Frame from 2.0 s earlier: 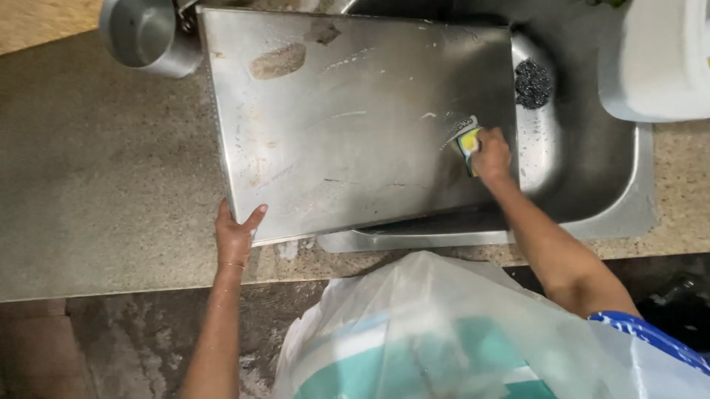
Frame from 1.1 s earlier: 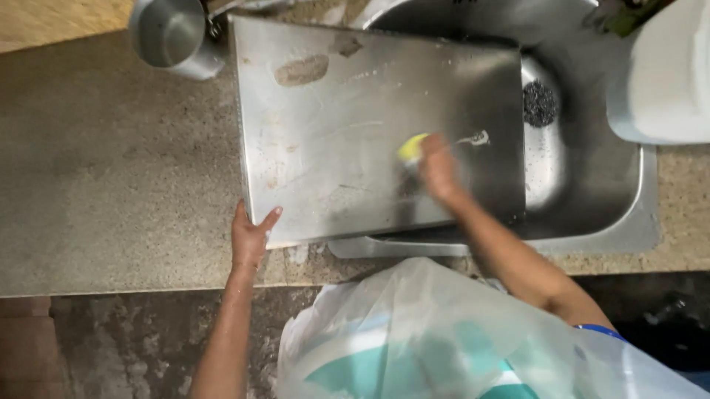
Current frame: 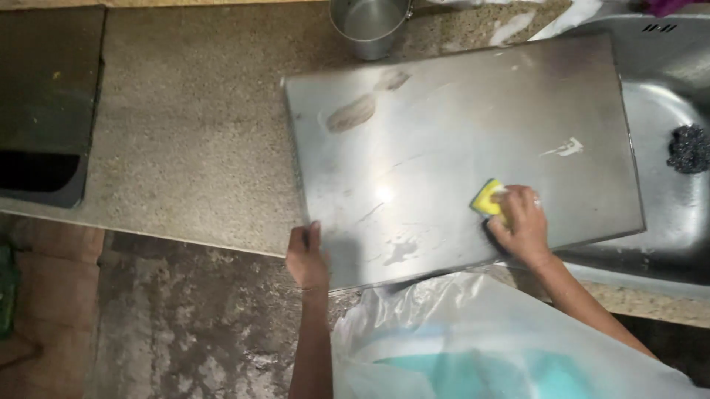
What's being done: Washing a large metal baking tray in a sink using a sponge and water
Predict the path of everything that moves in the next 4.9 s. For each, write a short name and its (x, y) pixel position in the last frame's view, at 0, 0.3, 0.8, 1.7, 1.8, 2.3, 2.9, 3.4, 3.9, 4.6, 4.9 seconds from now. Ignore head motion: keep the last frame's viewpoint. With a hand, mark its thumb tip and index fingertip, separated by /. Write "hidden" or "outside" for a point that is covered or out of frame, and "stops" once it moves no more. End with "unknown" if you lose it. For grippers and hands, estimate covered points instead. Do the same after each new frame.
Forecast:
large metal baking tray: (466, 158) (436, 149) (432, 145) (433, 154) (436, 150) (421, 160) (407, 165) (413, 163) stops
yellow and green sponge: (490, 199) (432, 183) (384, 214) (485, 193) (459, 185) (437, 203) (466, 206) (419, 212) (450, 190) (439, 207) (491, 204)
left hand: (318, 225)/(314, 234) (295, 204)/(276, 191) (326, 219)/(298, 196) (317, 215)/(290, 199) stops
right hand: (493, 219)/(496, 203) (438, 199)/(436, 181) (391, 218)/(387, 215) (504, 209)/(492, 194) (460, 194)/(458, 191) (440, 213)/(447, 204) (456, 220)/(469, 214) (426, 221)/(429, 215) (450, 210)/(450, 207) (445, 209)/(437, 212) (484, 223)/(488, 215)

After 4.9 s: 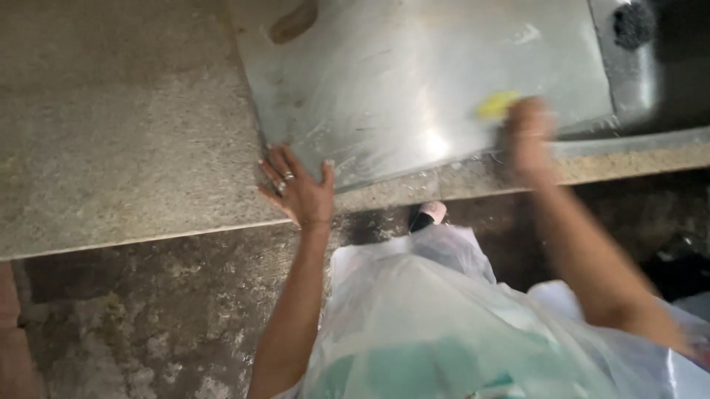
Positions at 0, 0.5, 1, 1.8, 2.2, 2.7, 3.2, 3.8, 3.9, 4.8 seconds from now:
large metal baking tray: (422, 67) (417, 57) (422, 56) (417, 56) (421, 65) (428, 60) (435, 55) (441, 66) (442, 61) (429, 65)
yellow and green sponge: (498, 106) (382, 134) (379, 135) (328, 109) (330, 115) (315, 112) (380, 161) (408, 156) (428, 146) (377, 168)
right hand: (494, 128)/(497, 118) (377, 136)/(376, 128) (389, 142)/(386, 138) (355, 125)/(351, 121) (347, 123)/(345, 121) (336, 125)/(331, 125) (401, 158)/(395, 160) (415, 167)/(411, 162) (436, 157)/(432, 154) (399, 174)/(388, 161)

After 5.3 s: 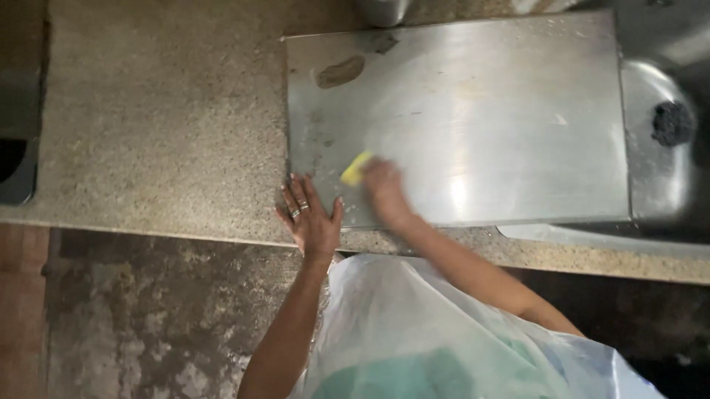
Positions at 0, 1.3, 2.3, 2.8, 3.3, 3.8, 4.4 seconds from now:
large metal baking tray: (457, 125) (425, 128) (423, 127) (411, 119) (407, 128) (410, 127) (400, 133)
yellow and green sponge: (357, 170) (314, 106) (327, 145) (337, 97) (321, 170) (300, 161) (294, 110)
left hand: (340, 203)/(304, 180) (321, 218)/(288, 190) (326, 217)/(291, 186) (324, 217)/(289, 187) (322, 217)/(287, 186) (323, 216)/(289, 187) (334, 222)/(308, 197)
right hand: (394, 176)/(387, 165) (325, 122)/(324, 120) (341, 153)/(332, 145) (355, 119)/(346, 108) (325, 175)/(322, 175) (314, 164)/(308, 159) (315, 117)/(296, 104)

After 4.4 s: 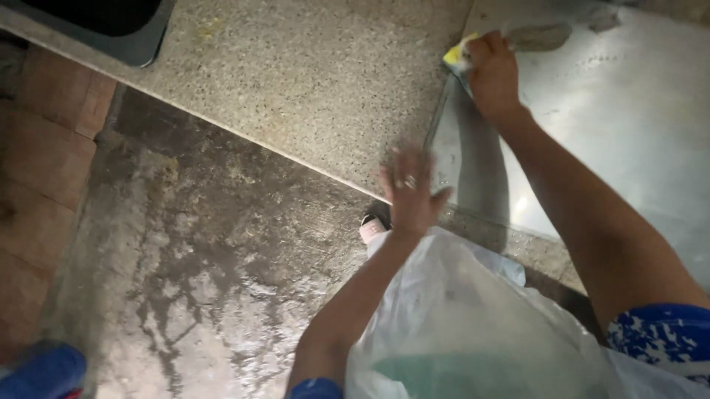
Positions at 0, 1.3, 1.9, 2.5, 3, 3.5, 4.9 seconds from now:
large metal baking tray: (599, 127) (591, 118) (595, 121) (601, 126) (601, 130) (588, 130) (570, 153)
yellow and green sponge: (460, 58) (425, 157) (458, 88) (446, 140) (446, 144) (429, 178) (454, 188)
left hand: (459, 195)/(442, 159) (502, 247)/(490, 208) (502, 251)/(494, 203) (497, 244)/(492, 206) (487, 247)/(489, 211) (502, 219)/(493, 197) (432, 160)/(431, 156)
right hand: (479, 73)/(469, 51) (443, 160)/(443, 151) (465, 103)/(461, 91) (466, 102)/(463, 92) (457, 148)/(457, 133) (441, 178)/(437, 175) (451, 206)/(457, 196)

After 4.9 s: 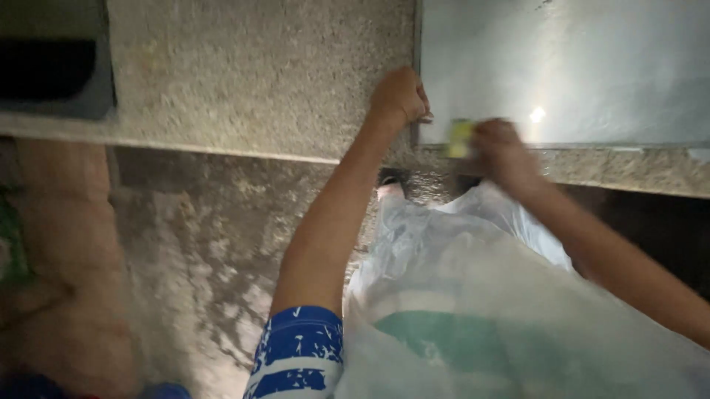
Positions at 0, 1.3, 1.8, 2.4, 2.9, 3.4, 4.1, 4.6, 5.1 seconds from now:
large metal baking tray: (577, 55) (605, 74) (634, 61) (609, 50) (622, 17) outside outside outside outside
yellow and green sponge: (460, 139) (422, 148) (452, 151) (608, 138) (471, 142) (458, 73) (417, 3) (420, 39) (419, 72)
left hand: (428, 117)/(426, 114) (433, 115)/(432, 113) (433, 121)/(431, 112) (433, 126)/(423, 119) (432, 115)/(434, 109) (448, 147)/(456, 125) (456, 119)/(468, 90) (454, 106)/(461, 87) (449, 114)/(455, 104)
right hand: (463, 158)/(466, 145) (438, 160)/(436, 154) (460, 161)/(463, 152) (597, 156)/(607, 143) (470, 160)/(470, 146) (484, 77)/(480, 76) (419, 20)/outside (422, 51)/(427, 30) (435, 83)/(427, 62)

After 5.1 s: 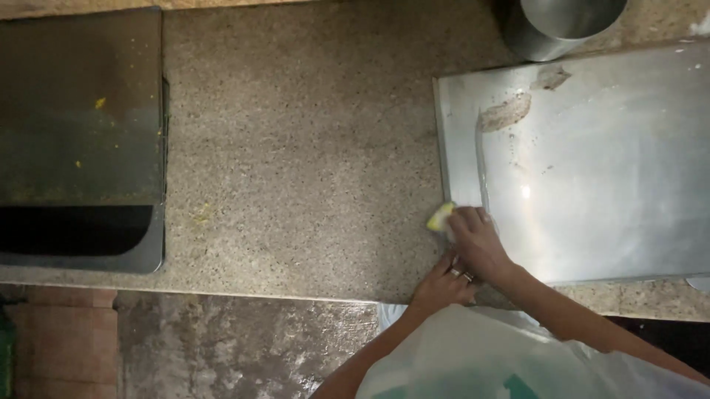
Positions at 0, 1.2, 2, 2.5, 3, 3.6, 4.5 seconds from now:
large metal baking tray: (597, 172) (610, 175) (618, 171) (619, 167) (620, 168) (632, 171) (666, 167)
yellow and green sponge: (442, 218) (448, 142) (440, 138) (507, 80) (429, 183) (573, 138) (643, 114)
left hand: (485, 277)/(486, 265) (487, 275)/(499, 262) (485, 274)/(500, 261) (484, 277)/(499, 260) (486, 277)/(497, 263) (463, 293)/(499, 262) (492, 297)/(504, 262)
right hand: (457, 227)/(448, 211) (454, 143)/(450, 134) (450, 146)/(445, 139) (514, 99)/(512, 88) (444, 188)/(439, 175) (553, 158)/(559, 153) (641, 132)/(632, 136)

